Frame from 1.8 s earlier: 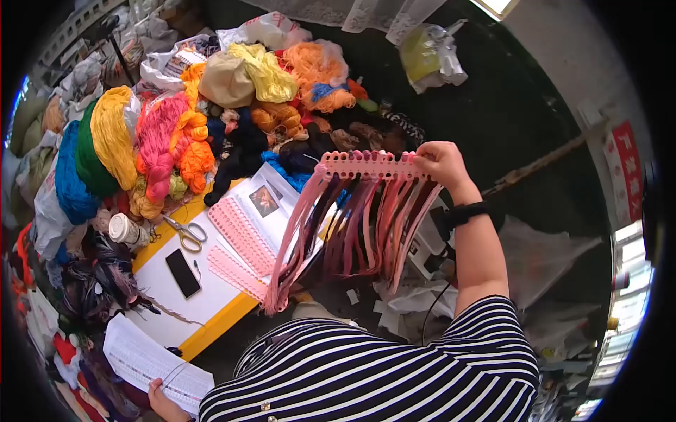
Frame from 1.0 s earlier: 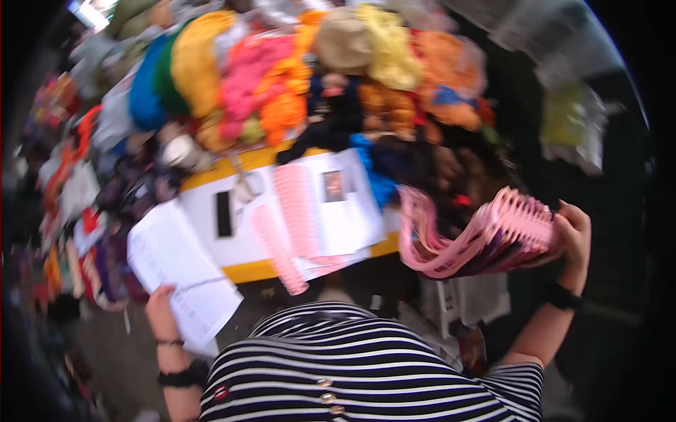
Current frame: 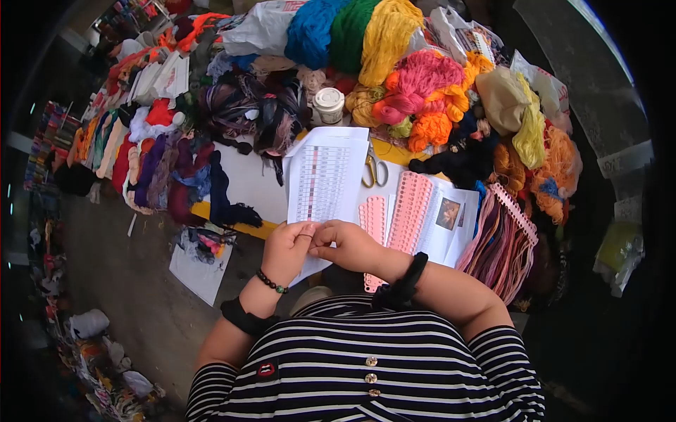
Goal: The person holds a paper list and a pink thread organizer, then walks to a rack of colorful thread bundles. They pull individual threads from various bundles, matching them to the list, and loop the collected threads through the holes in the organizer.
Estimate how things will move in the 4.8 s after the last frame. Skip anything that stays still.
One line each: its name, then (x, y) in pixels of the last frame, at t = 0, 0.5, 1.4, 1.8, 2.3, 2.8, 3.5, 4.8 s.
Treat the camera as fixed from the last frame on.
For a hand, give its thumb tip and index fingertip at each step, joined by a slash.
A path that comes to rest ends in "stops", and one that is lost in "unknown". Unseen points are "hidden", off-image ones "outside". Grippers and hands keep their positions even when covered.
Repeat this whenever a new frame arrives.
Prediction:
printed paper list: (325, 190) (194, 253) (183, 254) (227, 213) (284, 238) (290, 234) stops
empty pink thread organizer: (373, 234) (373, 234) (373, 234) (373, 234) (373, 234) (374, 234) (379, 244) (391, 241)
empty pink thread organizer: hidden hidden hidden hidden hidden hidden (376, 233) (356, 220)
thin dark thread strand: (306, 236) (232, 218) hidden hidden hidden hidden hidden hidden
left hand: (309, 227)/(314, 224) (195, 274)/(191, 268) (182, 269)/(184, 266) (208, 237)/(216, 236) (258, 246)/(254, 229) (269, 244)/(266, 235) stops
right hand: (312, 254)/(314, 250) (214, 195)/(218, 201) (209, 139)/(214, 124) (261, 226)/(280, 222) (334, 242)/(342, 238) (366, 239)/(383, 220) (387, 241)/(392, 230) (390, 228)/(393, 237)

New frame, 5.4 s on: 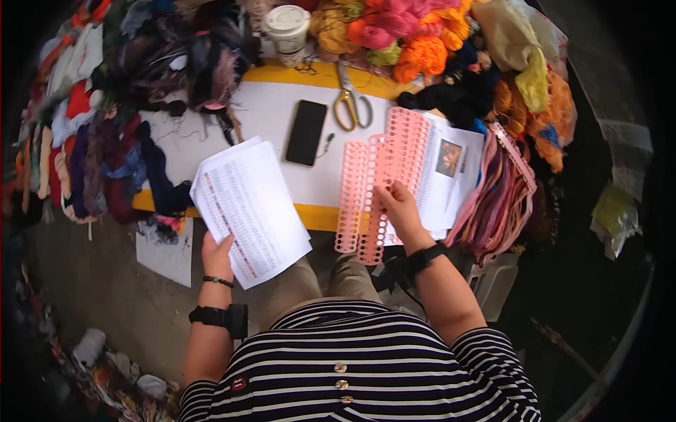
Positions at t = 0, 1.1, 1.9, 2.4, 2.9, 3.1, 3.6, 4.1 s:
printed paper list: (251, 211) (151, 233) (161, 340) (165, 399) outside outside outside (124, 404)
empty pink thread organizer: (374, 198) (227, 235) (263, 284) (249, 311) (181, 389) (180, 395) (135, 381) (92, 363)
left hand: (231, 236)/(225, 223) (144, 271)/(139, 250) (169, 378)/(155, 362) (184, 421)/(170, 413) outside outside outside (139, 416)/(136, 414)
right hand: (378, 187)/(380, 194) (201, 242)/(205, 245) (236, 307)/(226, 292) (208, 332)/(194, 304) (156, 403)/(154, 392) (161, 405)/(163, 400) (123, 389)/(126, 385) (83, 369)/(86, 365)

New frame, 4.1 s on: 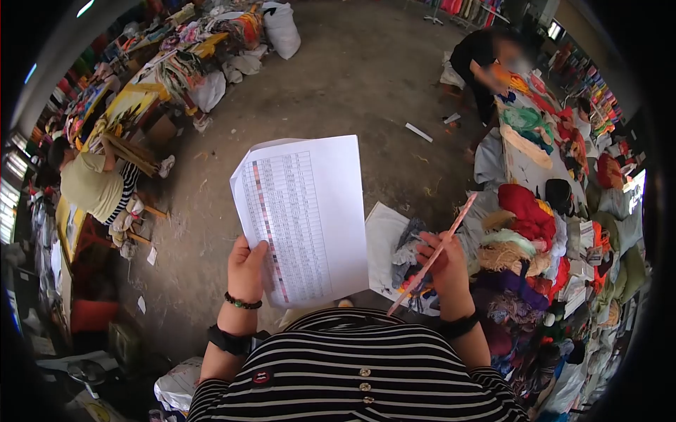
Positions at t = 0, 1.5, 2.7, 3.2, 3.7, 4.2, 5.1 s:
printed paper list: (303, 219) (357, 7) outside outside outside outside outside
empty pink thread organizer: (434, 255) (403, 17) outside outside outside outside outside
left hand: (262, 245)/(265, 231) (343, 7)/(343, 7) outside outside outside outside outside
right hand: (450, 236)/(441, 234) (405, 12)/(407, 16) outside outside outside outside outside

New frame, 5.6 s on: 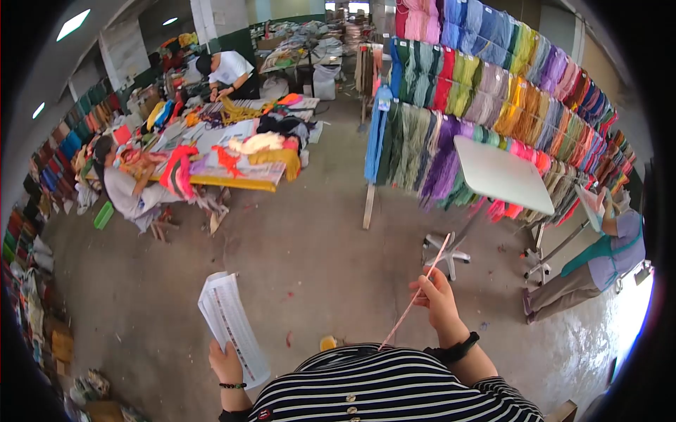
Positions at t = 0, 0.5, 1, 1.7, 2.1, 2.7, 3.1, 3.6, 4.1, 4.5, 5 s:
printed paper list: (233, 327) (286, 171) (278, 120) (305, 83) (330, 66) (364, 53) (398, 45) (439, 46) (451, 61) stops
empty pink thread organizer: (417, 291) (387, 165) (318, 88) (336, 58) (360, 49) (397, 60) (419, 66) (448, 67) (460, 62) stops
left hand: (227, 342)/(223, 335) (270, 173)/(271, 171) (273, 121)/(272, 119) (302, 79)/(301, 79) (326, 63)/(327, 63) (361, 49)/(362, 49) (389, 41)/(391, 40) (429, 39)/(431, 39) (443, 54)/(444, 54) (446, 59)/(447, 60) (448, 59)/(448, 59)
right hand: (421, 279)/(424, 268) (379, 145)/(385, 140) (322, 83)/(317, 74) (330, 53)/(330, 49) (357, 43)/(360, 41) (391, 53)/(397, 52) (413, 59)/(419, 60) (441, 61)/(447, 62) (454, 57)/(460, 57) (460, 56)/(458, 51) (459, 60)/(455, 57)

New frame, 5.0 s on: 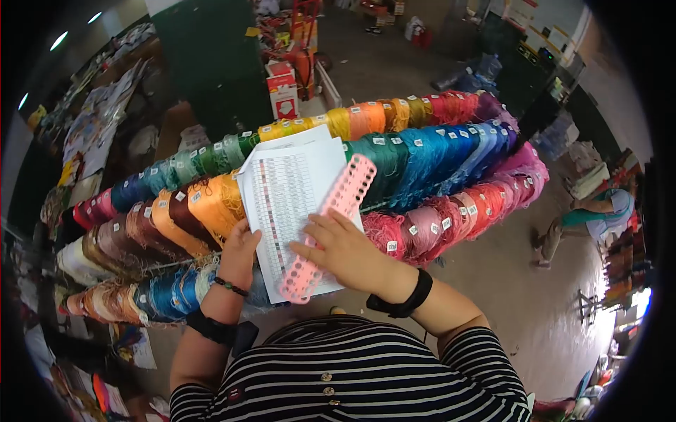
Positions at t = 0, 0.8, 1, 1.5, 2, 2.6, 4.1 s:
left hand: (260, 231)/(261, 218) (201, 267)/(203, 256) (203, 271)/(205, 262) (196, 270)/(198, 261) (175, 226)/(172, 221) (180, 222)/(180, 222) (169, 224)/(169, 225)
right hand: (322, 257)/(295, 242) (321, 247)/(293, 234) (320, 250)/(292, 237) (325, 246)/(294, 234) (388, 206)/(390, 194) (381, 211)/(383, 202) (173, 213)/(165, 188)

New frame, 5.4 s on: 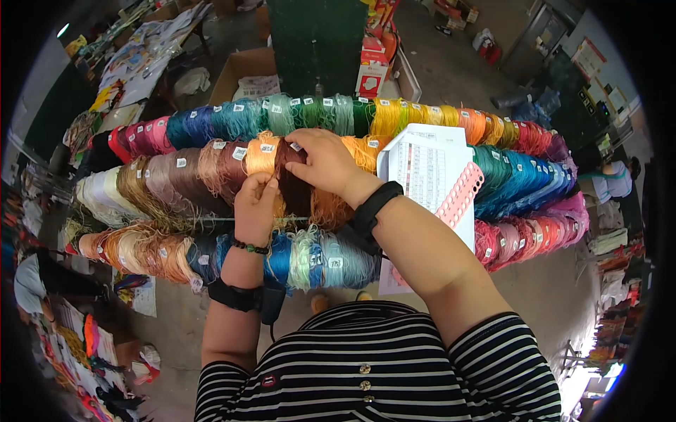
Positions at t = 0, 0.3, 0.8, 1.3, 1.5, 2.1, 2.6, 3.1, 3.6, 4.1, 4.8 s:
dark brown thread strands: (279, 167) (279, 171) (282, 170) (197, 207) (120, 338) (222, 238) stops
left hand: (273, 180)/(272, 178) (270, 181)/(274, 182) (275, 182)/(281, 182) (117, 294)/(120, 278) (93, 393)/(90, 385) (289, 184)/(283, 184) (281, 185)/(280, 185) (277, 185)/(279, 185) (276, 186)/(277, 186) (275, 185)/(277, 185) (282, 187)/(274, 182)

